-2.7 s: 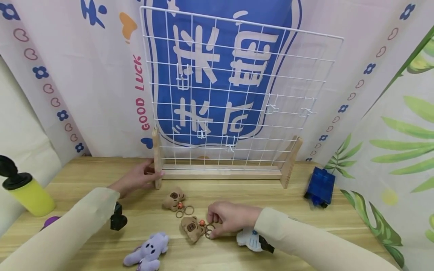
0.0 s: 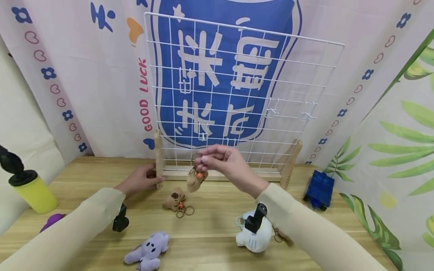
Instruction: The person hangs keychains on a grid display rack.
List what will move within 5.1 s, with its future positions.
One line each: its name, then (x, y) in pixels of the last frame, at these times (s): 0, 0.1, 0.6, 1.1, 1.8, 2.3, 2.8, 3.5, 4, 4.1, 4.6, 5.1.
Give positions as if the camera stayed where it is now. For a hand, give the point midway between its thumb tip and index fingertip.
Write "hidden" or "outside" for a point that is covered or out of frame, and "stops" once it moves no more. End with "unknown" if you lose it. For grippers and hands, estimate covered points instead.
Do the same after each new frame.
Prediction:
brown capybara plush keychain: (196, 179) (193, 173) (190, 133) (179, 109) (180, 113) (184, 110) stops
right hand: (196, 159) (196, 150) (194, 109) (183, 85) (185, 90) (187, 100) (179, 160) (184, 203) (184, 210) (183, 210) (184, 207) (183, 197)

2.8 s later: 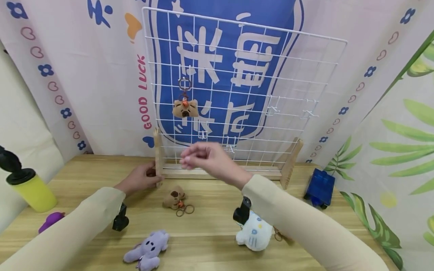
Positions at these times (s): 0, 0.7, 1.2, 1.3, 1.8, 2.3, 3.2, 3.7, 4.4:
brown capybara plush keychain: (174, 197) (174, 197) (174, 198) (174, 198) (174, 199) (178, 203) (201, 170) (201, 159) (199, 156)
right hand: (179, 159) (183, 202) (183, 209) (183, 209) (183, 206) (182, 195) (197, 154) (202, 140) (200, 140)

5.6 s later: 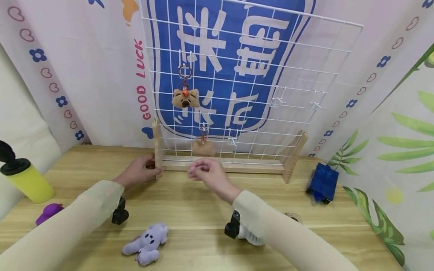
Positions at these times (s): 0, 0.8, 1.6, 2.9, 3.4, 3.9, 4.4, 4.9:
purple bunny plush keychain: hidden (139, 247) (140, 251) (177, 218) (207, 195) (235, 168) (234, 164) (233, 164)
right hand: (185, 169) (131, 251) (136, 253) (160, 210) (192, 181) (229, 152) (231, 147) (228, 148)

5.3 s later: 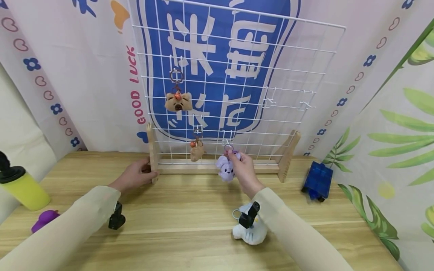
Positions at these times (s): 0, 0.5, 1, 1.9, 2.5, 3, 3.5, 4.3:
white cat plush keychain: (251, 228) (251, 228) (251, 228) (251, 228) (255, 233) (256, 237) stops
right hand: (221, 152) (218, 158) (218, 161) (226, 180) (230, 214) (231, 216) (232, 215) (236, 208)

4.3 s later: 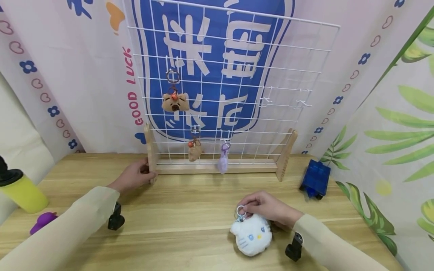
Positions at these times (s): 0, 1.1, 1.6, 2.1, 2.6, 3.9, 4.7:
white cat plush keychain: (252, 234) (248, 223) (250, 202) (258, 178) (260, 154) (259, 131) (259, 131)
right hand: (235, 207) (245, 193) (252, 176) (263, 152) (267, 127) (264, 105) (267, 116)

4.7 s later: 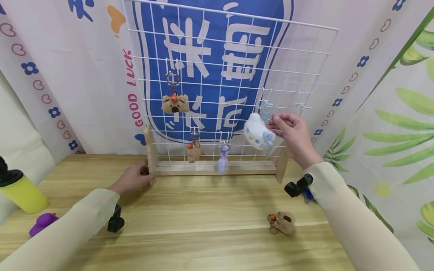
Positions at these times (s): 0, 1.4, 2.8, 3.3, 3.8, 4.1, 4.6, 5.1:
brown capybara plush keychain: (283, 222) (282, 224) (276, 225) (271, 220) (270, 214) (270, 209) (274, 197) (280, 176)
right hand: (266, 118) (263, 216) (264, 211) (268, 205) (269, 199) (271, 193) (275, 183) (282, 164)

